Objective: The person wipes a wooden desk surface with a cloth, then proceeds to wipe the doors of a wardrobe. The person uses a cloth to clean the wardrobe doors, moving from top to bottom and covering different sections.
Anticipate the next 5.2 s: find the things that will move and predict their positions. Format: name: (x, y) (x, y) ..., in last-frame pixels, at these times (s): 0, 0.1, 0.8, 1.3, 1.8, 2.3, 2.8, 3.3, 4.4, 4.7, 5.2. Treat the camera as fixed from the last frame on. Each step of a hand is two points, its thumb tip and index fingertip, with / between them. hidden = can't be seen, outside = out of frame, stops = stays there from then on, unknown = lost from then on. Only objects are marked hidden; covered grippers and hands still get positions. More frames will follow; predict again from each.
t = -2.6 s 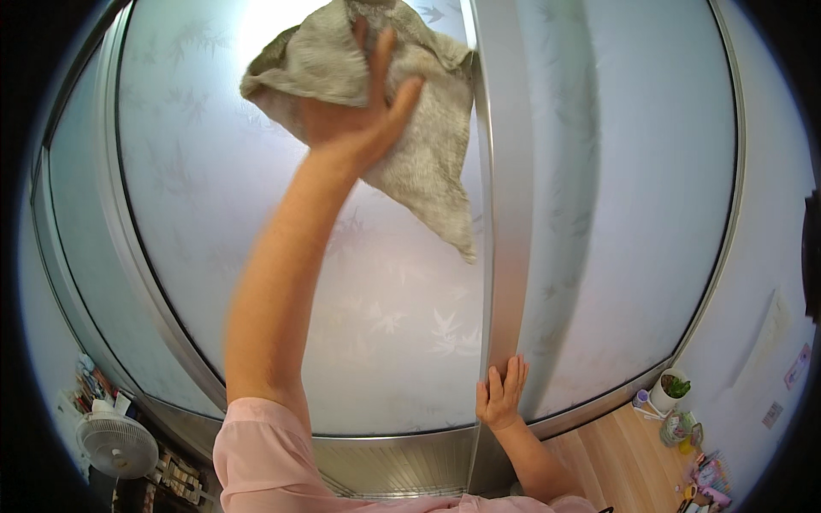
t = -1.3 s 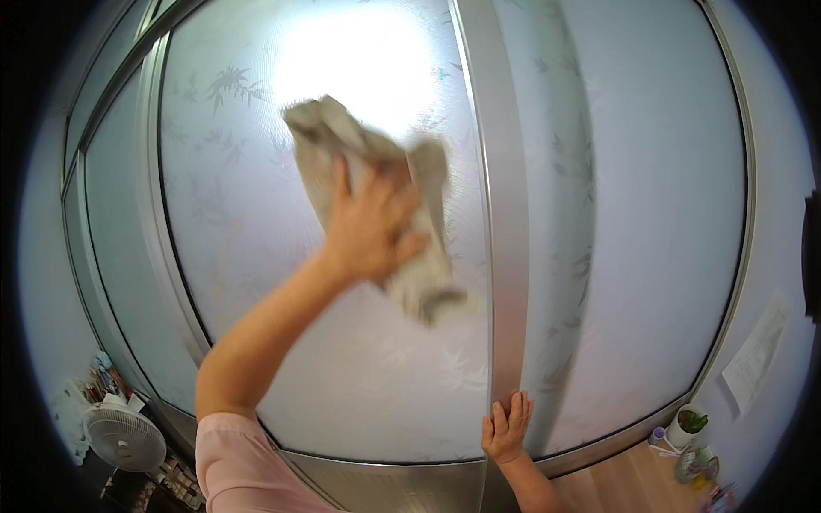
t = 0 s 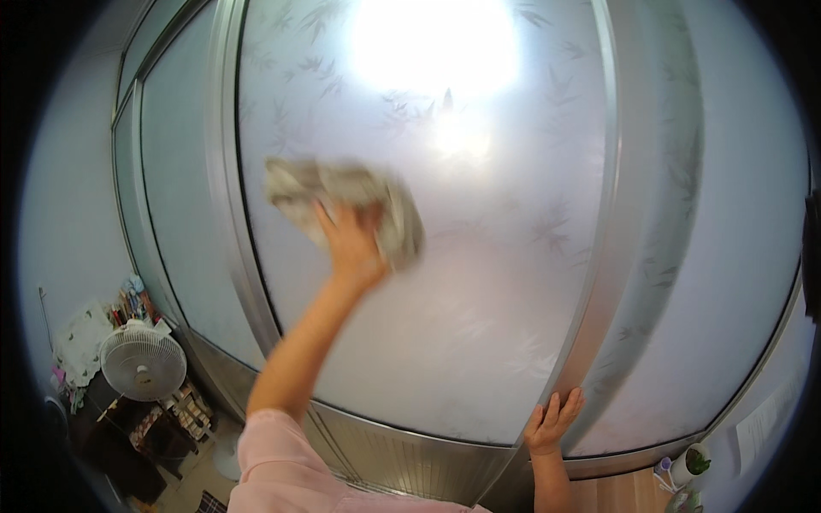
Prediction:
beige cleaning cloth: (349, 208) (383, 314) (302, 312) (290, 305) (310, 390) (246, 303) (220, 144) (216, 147) (241, 345) (189, 183) (186, 291)
left hand: (391, 233)/(376, 197) (422, 335)/(414, 303) (336, 322)/(321, 309) (333, 317)/(317, 298) (335, 385)/(327, 378) (263, 288)/(248, 272) (234, 124)/(229, 105) (228, 133)/(220, 107) (255, 338)/(244, 324) (204, 170)/(191, 149) (202, 284)/(201, 274)
right hand: (539, 409)/(554, 393) (538, 410)/(554, 393) (550, 405)/(567, 389) (556, 403)/(572, 386) (559, 403)/(576, 388) (557, 410)/(577, 395) (552, 416)/(578, 401) (547, 430)/(575, 427) (475, 429)/(505, 422) (367, 402)/(375, 386) (272, 362)/(272, 344)

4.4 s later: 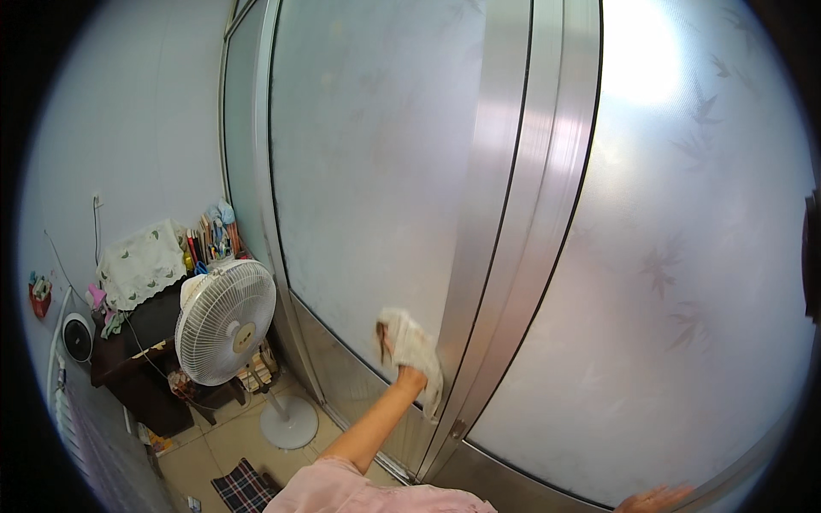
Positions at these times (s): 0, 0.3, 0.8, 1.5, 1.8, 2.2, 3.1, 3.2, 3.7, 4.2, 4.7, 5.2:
beige cleaning cloth: (410, 349) (417, 119) (342, 262) (450, 79) (311, 92) (472, 53) (421, 29) (354, 25) (362, 43) (313, 99) (332, 302) (342, 324)
left hand: (432, 344)/(422, 324) (454, 111)/(432, 73) (372, 259)/(371, 245) (450, 74)/(451, 36) (319, 56)/(317, 55) (473, 39)/(477, 7) outside (333, 14)/(325, 9) (378, 45)/(376, 26) (322, 97)/(314, 89) (336, 288)/(334, 284) (339, 316)/(346, 314)
right hand: (662, 487)/(686, 482) (589, 457)/(615, 445) (484, 397)/(499, 379) (484, 387)/(500, 372) (479, 383)/(492, 370) (488, 383)/(502, 370) (489, 379)/(503, 368) (487, 379)/(501, 367) (487, 375)/(501, 363) (490, 374)/(507, 360) (500, 369)/(513, 351) (500, 373)/(511, 355)

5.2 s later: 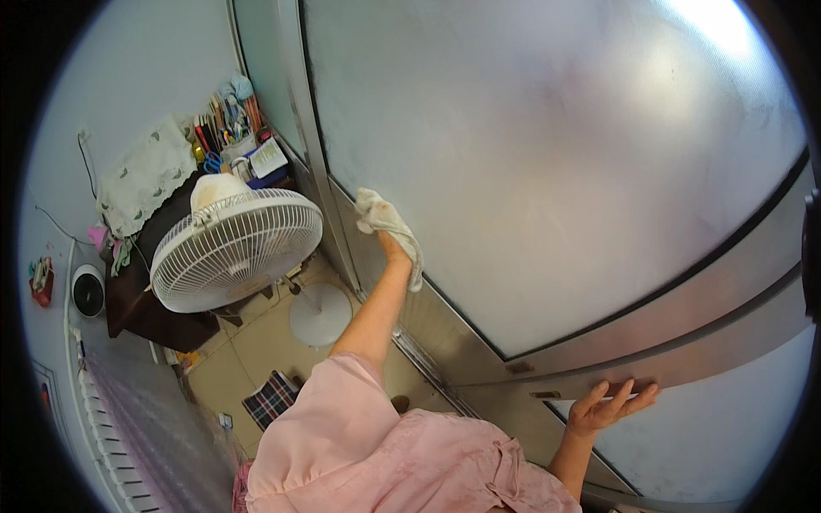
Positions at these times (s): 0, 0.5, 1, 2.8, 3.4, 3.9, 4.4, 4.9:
beige cleaning cloth: (387, 226) (431, 302) (486, 362) (445, 308) (453, 322) (479, 348) (480, 341) (469, 354)
left hand: (384, 217)/(394, 211) (437, 292)/(433, 286) (472, 336)/(469, 328) (448, 278)/(460, 271) (464, 315)/(469, 313) (470, 335)/(471, 332) (480, 330)/(471, 324) (469, 341)/(471, 336)
right hand: (610, 386)/(634, 378) (583, 403)/(599, 392) (582, 392)/(595, 385) (590, 411)/(603, 400) (580, 423)/(588, 414) (547, 419)/(546, 410) (516, 418)/(509, 405) (507, 419)/(502, 402)

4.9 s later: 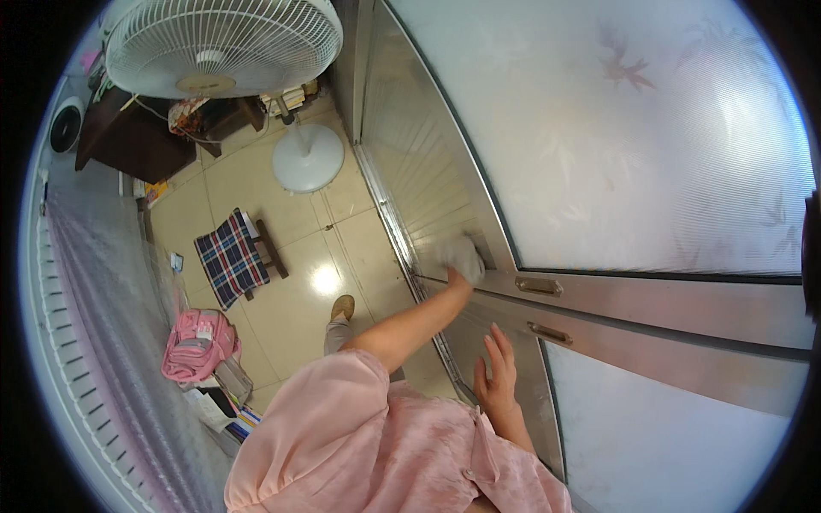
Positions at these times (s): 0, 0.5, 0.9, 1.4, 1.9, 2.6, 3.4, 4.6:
beige cleaning cloth: (462, 258) (484, 260) (492, 231) (473, 192) (440, 201) (417, 208) (461, 247) (443, 255)
left hand: (468, 242)/(472, 238) (489, 268)/(490, 247) (414, 264)/(415, 255) (306, 345)/(302, 340) (275, 332)/(271, 336) (261, 231)/(258, 235) (289, 218)/(288, 220) (346, 234)/(354, 225)
right hand: (483, 358)/(488, 337) (493, 293)/(504, 284) (475, 252)/(476, 239) (449, 216)/(448, 198) (430, 226)/(428, 216) (404, 219)/(404, 211) (448, 239)/(453, 232) (437, 248)/(442, 242)

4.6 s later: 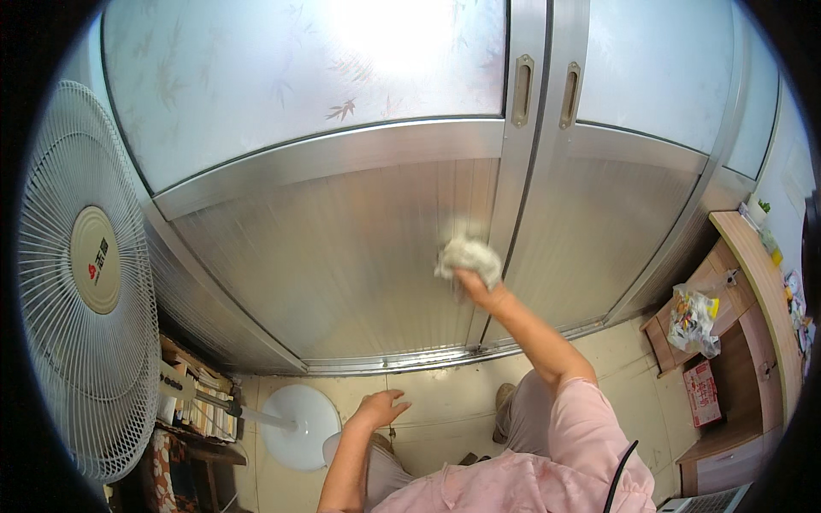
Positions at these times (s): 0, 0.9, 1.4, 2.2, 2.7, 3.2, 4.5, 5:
beige cleaning cloth: (467, 256) (482, 171) (426, 285) (361, 220) (367, 301) (308, 273) (260, 264) (207, 205)
left hand: (405, 400)/(398, 390) (420, 393)/(413, 380) (420, 392)/(412, 381) (420, 396)/(412, 385) (418, 395)/(411, 385) (415, 396)/(408, 386) (413, 400)/(407, 390) (410, 405)/(404, 394)
right hand: (456, 262)/(451, 253) (472, 191)/(468, 167) (431, 299)/(414, 298) (362, 242)/(346, 238) (361, 308)/(346, 305) (307, 286)/(292, 280) (259, 283)/(242, 273) (196, 233)/(180, 219)

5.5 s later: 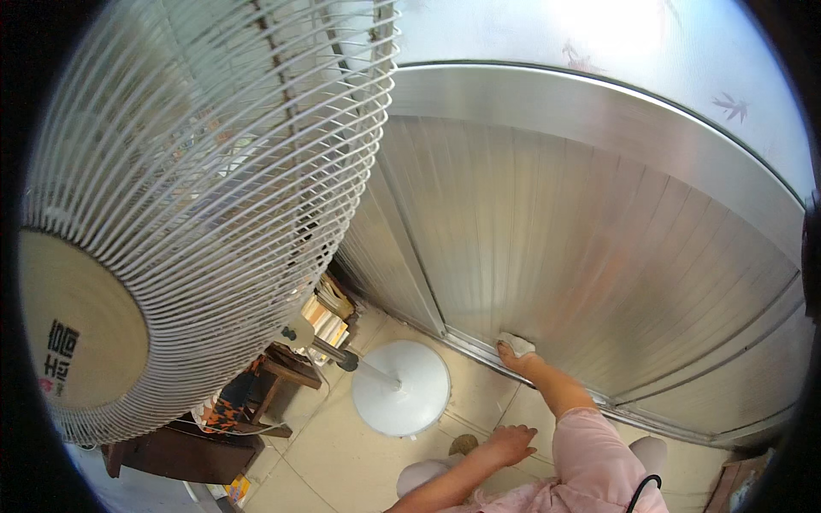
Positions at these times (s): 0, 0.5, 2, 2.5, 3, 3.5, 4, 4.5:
beige cleaning cloth: (517, 345) (462, 243) (654, 255) (613, 366) (639, 361) (762, 318) (752, 345) (738, 366)
left hand: (533, 450)/(532, 434) (536, 453)/(537, 434) (561, 450)/(549, 443) (558, 445)/(546, 439) (563, 441)/(551, 434) (584, 432)/(574, 423) (590, 433)/(584, 419) (614, 435)/(611, 425)
right hand: (503, 354)/(496, 347) (464, 267)/(450, 248) (654, 287)/(654, 275) (612, 383)/(606, 374) (634, 381)/(631, 371) (750, 339)/(757, 333) (749, 359)/(761, 349) (738, 379)/(745, 368)

